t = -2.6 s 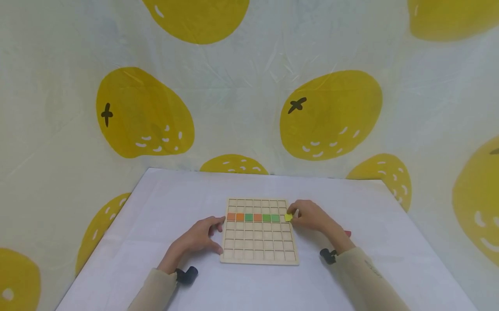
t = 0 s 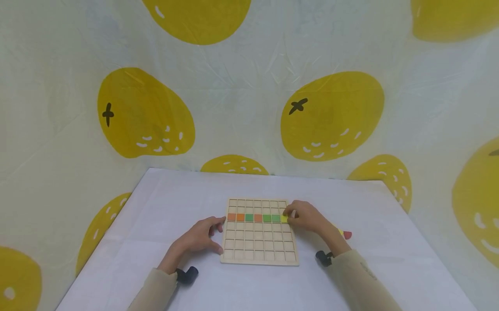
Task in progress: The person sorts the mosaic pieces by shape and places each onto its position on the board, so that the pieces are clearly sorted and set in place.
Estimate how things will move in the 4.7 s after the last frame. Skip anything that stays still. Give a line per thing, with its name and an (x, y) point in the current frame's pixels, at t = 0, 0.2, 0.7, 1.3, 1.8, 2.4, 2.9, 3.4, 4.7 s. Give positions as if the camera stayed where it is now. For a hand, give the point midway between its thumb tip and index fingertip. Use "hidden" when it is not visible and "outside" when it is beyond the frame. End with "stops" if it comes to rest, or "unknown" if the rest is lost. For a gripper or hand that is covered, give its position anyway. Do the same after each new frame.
red quarter-circle tile: (348, 235) (348, 235) (348, 235) (348, 235) (348, 234) (345, 232) (340, 228) (327, 225) (299, 223)
right hand: (292, 219) (295, 217) (320, 220) (348, 230) (352, 238) (350, 237) (344, 232) (331, 229) (303, 227)

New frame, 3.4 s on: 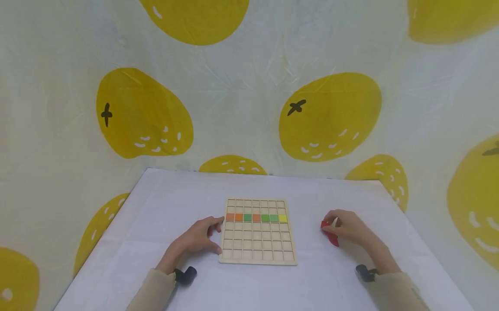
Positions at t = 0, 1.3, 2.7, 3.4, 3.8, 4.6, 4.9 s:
red quarter-circle tile: (324, 225) (297, 222) (271, 220) (260, 219) (254, 219) (241, 222) (237, 223)
right hand: (328, 229) (301, 226) (275, 224) (264, 223) (257, 224) (244, 226) (242, 227)

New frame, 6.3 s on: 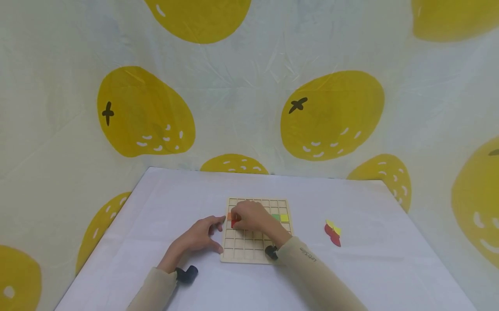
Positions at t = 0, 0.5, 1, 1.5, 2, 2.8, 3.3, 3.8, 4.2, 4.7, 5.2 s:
right hand: (238, 226) (235, 226) (234, 226) (234, 225) (234, 225) (234, 225) (239, 224) (258, 220) (276, 220) (305, 219) (330, 220)

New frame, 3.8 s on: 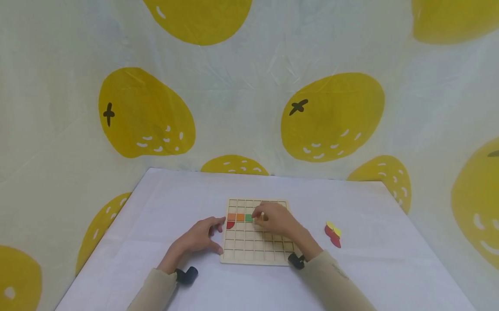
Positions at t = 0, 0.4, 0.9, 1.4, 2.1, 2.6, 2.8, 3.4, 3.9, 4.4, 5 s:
yellow quarter-circle tile: (331, 225) (331, 225) (331, 225) (331, 225) (330, 224) (330, 224) (329, 223) (330, 222) (329, 221) (325, 217) (316, 214)
right hand: (258, 222) (276, 222) (305, 220) (330, 222) (335, 227) (335, 228) (336, 226) (336, 226) (333, 225) (329, 220) (320, 218)

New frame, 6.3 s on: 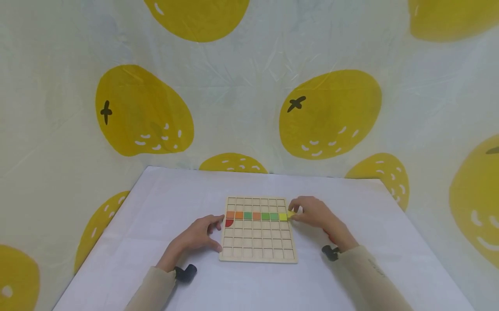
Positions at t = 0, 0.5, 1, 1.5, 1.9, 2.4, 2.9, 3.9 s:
yellow quarter-circle tile: (291, 214) (282, 214) (273, 216) (265, 216) (259, 217) (251, 219) (246, 220) (241, 222)
right hand: (296, 216) (286, 217) (277, 219) (269, 220) (262, 220) (255, 221) (249, 223) (245, 225)

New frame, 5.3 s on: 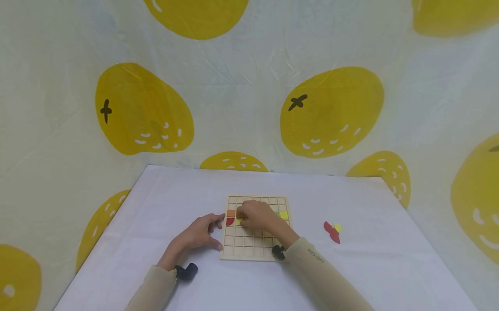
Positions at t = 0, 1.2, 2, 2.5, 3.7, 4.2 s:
right hand: (244, 223) (243, 223) (248, 220) (260, 219) (309, 220) (328, 226)

